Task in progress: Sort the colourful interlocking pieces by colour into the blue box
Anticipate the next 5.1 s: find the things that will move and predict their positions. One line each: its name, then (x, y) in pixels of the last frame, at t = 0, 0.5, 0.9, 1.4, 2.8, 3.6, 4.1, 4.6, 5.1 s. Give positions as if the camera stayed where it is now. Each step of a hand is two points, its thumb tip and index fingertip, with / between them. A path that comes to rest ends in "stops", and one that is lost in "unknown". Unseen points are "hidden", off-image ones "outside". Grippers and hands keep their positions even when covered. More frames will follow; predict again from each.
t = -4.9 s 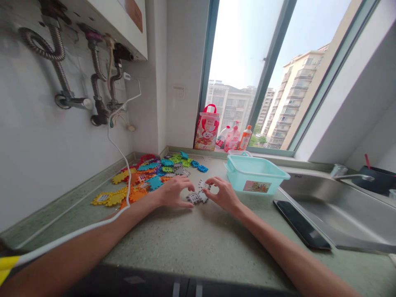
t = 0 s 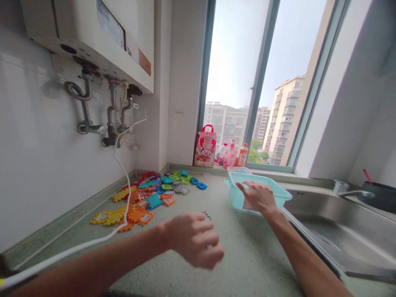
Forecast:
grey interlocking piece: (207, 216) (207, 216) (207, 216) (207, 216) (207, 216) (207, 216) (207, 216) (206, 220) (212, 200)
grey interlocking piece: hidden hidden hidden (198, 205) (203, 206) (214, 213) (211, 211) (210, 220) (213, 199)
grey interlocking piece: hidden hidden hidden hidden (197, 201) (193, 212) (194, 208) (193, 207) (198, 213)
left hand: (207, 227)/(203, 225) (186, 197)/(183, 183) (189, 205)/(193, 193) (169, 187)/(165, 190) (187, 204)/(196, 199) (190, 215)/(196, 208) (190, 212)/(194, 206) (191, 211)/(194, 205) (193, 216)/(199, 210)
right hand: (237, 184)/(243, 186) (207, 212)/(201, 204) (204, 214)/(200, 205) (204, 214)/(200, 206) (207, 227)/(202, 210) (207, 222)/(203, 214) (209, 221)/(206, 209) (205, 234)/(205, 219) (210, 209)/(209, 197)

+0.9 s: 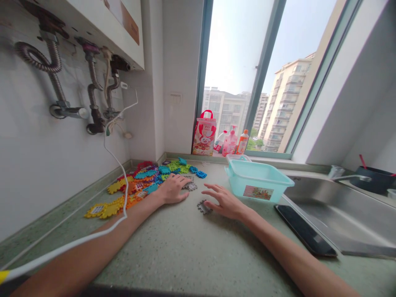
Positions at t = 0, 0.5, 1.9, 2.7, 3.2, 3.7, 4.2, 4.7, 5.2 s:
grey interlocking piece: (204, 207) (204, 207) (204, 207) (204, 207) (204, 207) (209, 212) (215, 190) (211, 204) (209, 207)
grey interlocking piece: hidden (199, 194) (204, 196) (216, 201) (213, 200) (212, 209) (214, 188) (211, 202) (210, 205)
grey interlocking piece: hidden hidden (197, 190) (194, 201) (195, 197) (194, 197) (199, 203) (197, 204) (204, 207)
grey interlocking piece: hidden hidden hidden (202, 195) (202, 192) (200, 192) (205, 196) (207, 197) (210, 198)
left hand: (189, 194)/(192, 182) (168, 177)/(163, 181) (186, 193)/(196, 188) (190, 205)/(197, 198) (191, 202)/(195, 195) (191, 200)/(195, 194) (194, 206)/(200, 199) (190, 209)/(200, 195) (189, 202)/(198, 195)
right hand: (205, 203)/(201, 194) (205, 203)/(201, 194) (209, 216)/(203, 200) (209, 212)/(205, 203) (212, 211)/(207, 198) (207, 223)/(206, 208) (211, 198)/(209, 186) (205, 212)/(201, 196) (205, 216)/(199, 200)

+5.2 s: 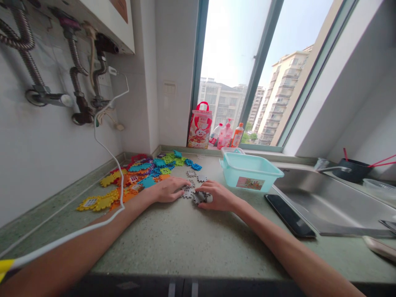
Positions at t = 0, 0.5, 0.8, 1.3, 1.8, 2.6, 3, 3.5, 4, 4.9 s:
grey interlocking piece: (203, 198) (242, 162) hidden hidden hidden hidden hidden hidden hidden hidden
grey interlocking piece: (204, 196) (242, 161) hidden hidden hidden hidden hidden hidden hidden hidden
grey interlocking piece: (198, 198) (242, 162) hidden hidden hidden hidden hidden hidden hidden hidden
grey interlocking piece: (204, 190) (207, 191) (207, 191) (207, 191) (207, 191) (211, 191) (213, 191) (205, 191) (206, 192) (202, 185)
grey interlocking piece: (187, 193) (187, 191) (187, 191) (187, 191) (189, 194) (184, 208) stops
grey interlocking piece: (191, 173) (191, 173) (191, 173) (191, 173) (191, 173) (193, 182) (194, 183) (194, 183) (194, 183) (197, 185)
grey interlocking piece: (202, 178) (202, 178) (202, 178) (202, 178) (202, 178) (198, 189) (200, 190) (203, 192) (205, 193) (201, 186)
grey interlocking piece: hidden (190, 182) (190, 182) (190, 182) (192, 183) (188, 196) stops
left hand: (184, 194)/(192, 187) (184, 191)/(191, 186) (184, 191)/(191, 186) (184, 191)/(191, 186) (186, 194)/(194, 190) (191, 189)/(196, 182) (190, 193)/(194, 190) (191, 202)/(198, 192) (191, 197)/(195, 183) (185, 189)/(179, 194)
right hand: (199, 207)/(193, 192) (235, 162)/(239, 159) (236, 164)/(240, 171) (239, 166)/(243, 174) (209, 180)/(205, 172) (202, 190)/(195, 185) (212, 197)/(208, 186) (209, 197)/(200, 189) (206, 199)/(204, 193) (201, 191)/(200, 185)

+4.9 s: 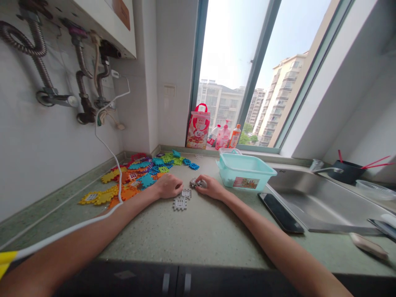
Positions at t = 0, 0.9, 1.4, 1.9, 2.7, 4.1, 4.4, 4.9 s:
grey interlocking piece: (199, 183) (240, 163) hidden hidden hidden hidden hidden hidden
grey interlocking piece: (194, 183) (238, 163) hidden hidden hidden hidden hidden hidden
grey interlocking piece: (198, 184) (240, 164) hidden hidden hidden hidden hidden hidden
grey interlocking piece: (186, 194) (186, 194) (186, 194) (186, 194) (188, 186) hidden hidden hidden
left hand: (182, 187)/(176, 191) (181, 187)/(175, 191) (182, 186)/(175, 191) (183, 186)/(176, 192) (181, 184)/(174, 191) (176, 179)/(171, 183) stops
right hand: (198, 188)/(196, 183) (237, 164)/(240, 163) (237, 167)/(238, 173) (207, 179)/(203, 172) (193, 191)/(189, 185) (234, 165)/(237, 172) (234, 166)/(237, 174) (224, 166)/(222, 162)

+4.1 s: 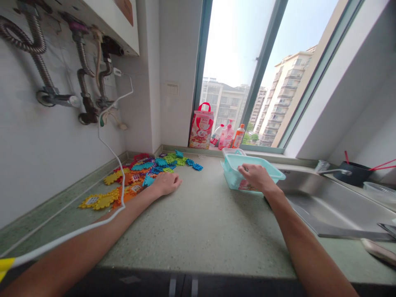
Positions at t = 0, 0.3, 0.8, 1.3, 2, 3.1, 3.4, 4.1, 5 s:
red interlocking piece: hidden hidden hidden hidden hidden (231, 192) (231, 192) (244, 211) (188, 171)
left hand: (180, 181)/(175, 185) (180, 182)/(175, 185) (179, 183)/(175, 185) (185, 189)/(182, 189) (174, 173)/(169, 165) (192, 207)/(209, 188) (173, 174)/(179, 170) (133, 166)/(126, 169) (129, 167)/(125, 167)
right hand: (239, 167)/(243, 174) (239, 168)/(242, 176) (231, 168)/(228, 164) (203, 197)/(208, 201) (203, 197)/(210, 202) (202, 190)/(197, 178) (203, 193)/(199, 177) (227, 195)/(232, 200) (210, 200)/(203, 187)

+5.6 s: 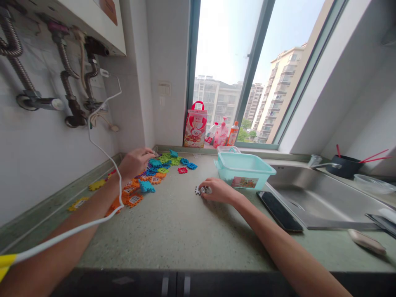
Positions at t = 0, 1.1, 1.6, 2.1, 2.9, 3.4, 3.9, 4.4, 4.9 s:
grey interlocking piece: (202, 191) (194, 195) (225, 159) (230, 164) hidden hidden hidden hidden hidden
light blue interlocking pieces: (147, 186) (147, 186) (147, 186) (147, 186) (147, 186) (147, 186) (148, 186) (186, 182) (186, 192)
left hand: (149, 159)/(154, 158) (182, 189)/(186, 176) (183, 188)/(179, 177) (183, 188)/(179, 177) (183, 188)/(180, 178) (183, 189)/(182, 181) (148, 193)/(145, 180) (187, 182)/(190, 181) (184, 191)/(185, 187)
right hand: (204, 195)/(199, 190) (195, 202)/(192, 194) (225, 165)/(224, 156) (228, 165)/(230, 164) (193, 196)/(189, 189) (193, 196)/(188, 189) (194, 197)/(189, 189) (193, 192)/(189, 176) (192, 195)/(188, 186)

